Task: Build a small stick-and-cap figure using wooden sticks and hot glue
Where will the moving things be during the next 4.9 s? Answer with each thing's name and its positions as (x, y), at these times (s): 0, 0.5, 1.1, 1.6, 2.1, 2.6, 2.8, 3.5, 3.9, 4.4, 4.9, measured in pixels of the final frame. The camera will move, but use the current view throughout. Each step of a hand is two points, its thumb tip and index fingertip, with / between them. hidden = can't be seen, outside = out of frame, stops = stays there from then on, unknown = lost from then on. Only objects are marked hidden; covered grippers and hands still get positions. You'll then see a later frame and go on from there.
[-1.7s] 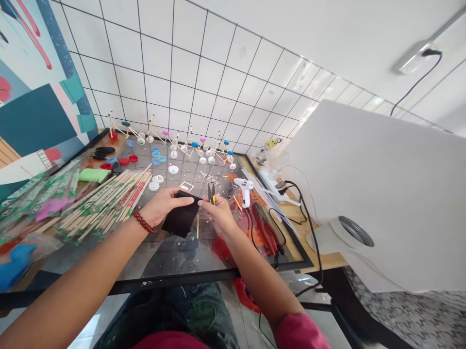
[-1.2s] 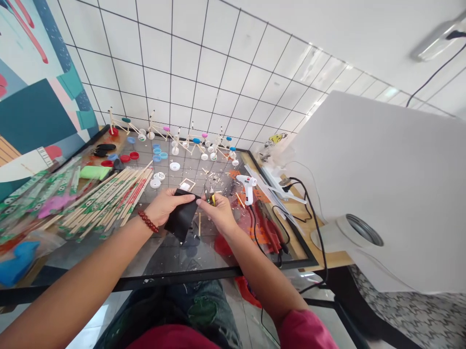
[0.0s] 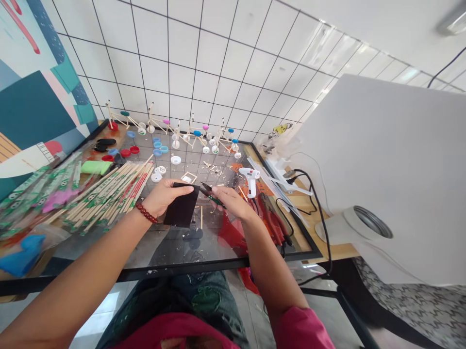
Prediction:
black sheet: (181, 207) (173, 210) (182, 215) (181, 215) (182, 216) (190, 190) (188, 189) (185, 192) (183, 189) (178, 185) (175, 182)
yellow-and-black snips: (212, 195) (209, 205) (214, 188) (212, 192) (212, 192) (228, 183) (224, 183) (214, 188) (213, 188) (210, 192) (203, 204)
left hand: (199, 190)/(194, 188) (192, 197)/(190, 193) (202, 201)/(198, 197) (203, 197)/(195, 197) (200, 193)/(194, 196) (194, 189)/(192, 185) (186, 184)/(185, 174) (197, 188)/(192, 181) (196, 185)/(188, 183) (189, 180)/(181, 178) (185, 176)/(180, 174)
right hand: (209, 188)/(207, 200) (203, 198)/(202, 211) (199, 193)/(203, 199) (198, 202)/(202, 203) (200, 201)/(204, 204) (209, 187)/(214, 192) (207, 186)/(212, 192) (197, 193)/(200, 198) (197, 191)/(199, 197) (202, 186)/(200, 195) (194, 190)/(193, 208)

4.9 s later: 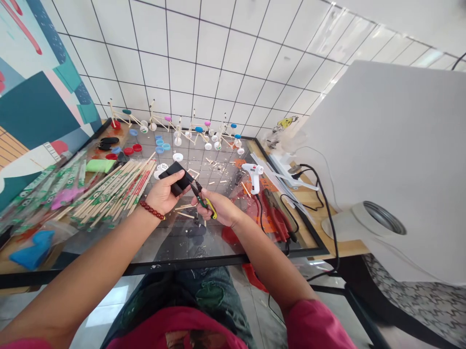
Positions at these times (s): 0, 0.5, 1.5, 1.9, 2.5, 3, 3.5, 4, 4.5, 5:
left hand: (186, 173)/(181, 171) (187, 174)/(185, 173) (194, 181)/(187, 174) (194, 181)/(186, 175) (195, 182)/(188, 174) (193, 180)/(185, 172) (189, 177)/(182, 171) (193, 179)/(186, 173) (198, 183)/(190, 177) (199, 183)/(190, 177)

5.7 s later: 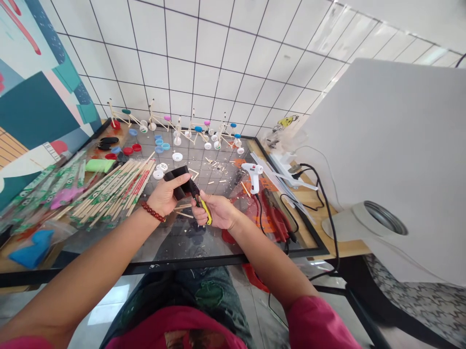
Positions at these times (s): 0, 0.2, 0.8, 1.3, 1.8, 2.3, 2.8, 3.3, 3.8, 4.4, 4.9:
left hand: (194, 175)/(187, 176) (190, 176)/(185, 176) (194, 178)/(190, 179) (196, 180)/(189, 179) (193, 176)/(187, 177) (198, 181)/(193, 181) (198, 179)/(193, 182) (199, 181)/(191, 183) (195, 176)/(192, 180) (199, 180)/(194, 183) (199, 181)/(192, 184)

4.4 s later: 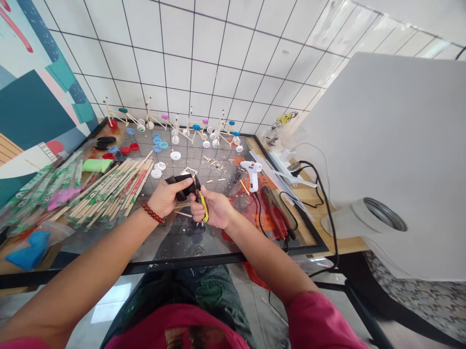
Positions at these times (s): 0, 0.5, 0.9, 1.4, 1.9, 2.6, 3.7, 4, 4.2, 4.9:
black sheet: (181, 186) (182, 187) (182, 187) (182, 186) (181, 186) (181, 188) (170, 183) (148, 183) (156, 173) (178, 203)
yellow-and-black snips: (202, 201) (201, 200) (201, 200) (202, 200) (202, 199) (200, 200) (213, 186) (208, 189) (207, 190) (203, 192)
left hand: (197, 179)/(191, 182) (197, 180)/(189, 183) (199, 182)/(191, 186) (199, 182)/(192, 184) (197, 180)/(194, 180) (198, 182)/(190, 185) (188, 182)/(178, 168) (169, 184)/(159, 170) (172, 171)/(168, 163) (199, 187)/(194, 185)
right hand: (192, 186)/(194, 200) (194, 186)/(196, 200) (193, 185)/(196, 200) (192, 185)/(196, 199) (197, 185)/(196, 199) (195, 187)/(197, 201) (203, 188)/(204, 188) (195, 197)/(200, 194) (194, 199)/(199, 195) (193, 204)/(193, 197)

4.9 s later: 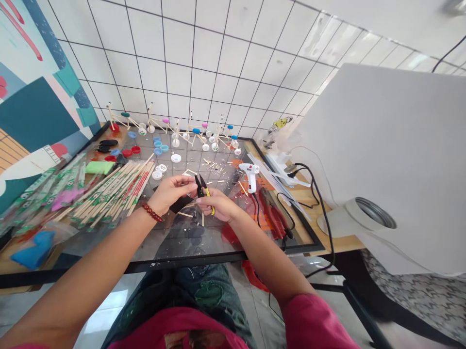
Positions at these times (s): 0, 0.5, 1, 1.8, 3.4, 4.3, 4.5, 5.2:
black sheet: (181, 203) (178, 202) (177, 199) (175, 195) (130, 214) stops
yellow-and-black snips: (205, 192) (203, 190) (207, 187) (224, 181) hidden hidden (227, 201) (227, 201)
narrow black strip: hidden (194, 189) (197, 184) (203, 176) (192, 183) (186, 177) (183, 175) (188, 183)
short wooden stick: (188, 204) (188, 204) (188, 204) (188, 204) (188, 204) (188, 204) (188, 204) (204, 182)
right hand: (195, 204)/(195, 198) (196, 205)/(193, 189) (200, 203)/(196, 181) (200, 186)/(207, 189) unknown

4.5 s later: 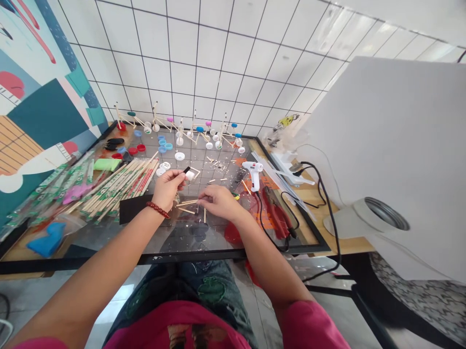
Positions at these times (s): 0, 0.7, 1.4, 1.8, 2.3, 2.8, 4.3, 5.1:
narrow black strip: (186, 172) (191, 181) (191, 192) stops
short wooden stick: (191, 201) (206, 179) (183, 175) stops
white hot glue gun: (254, 171) (254, 171) (254, 171) (250, 168) (223, 168) (216, 173) (213, 174) (212, 175)
left hand: (192, 172)/(184, 175) (190, 182)/(191, 183) (191, 170)/(186, 172) (192, 173)/(189, 173) (193, 176)/(190, 175) (195, 177)/(192, 177) stops
right hand: (197, 203)/(199, 204) (204, 179)/(207, 185) (254, 185)/(255, 189) (247, 172)/(249, 172) (221, 175)/(217, 171) (214, 180)/(210, 176) (213, 182)/(209, 179) (213, 182)/(210, 180)

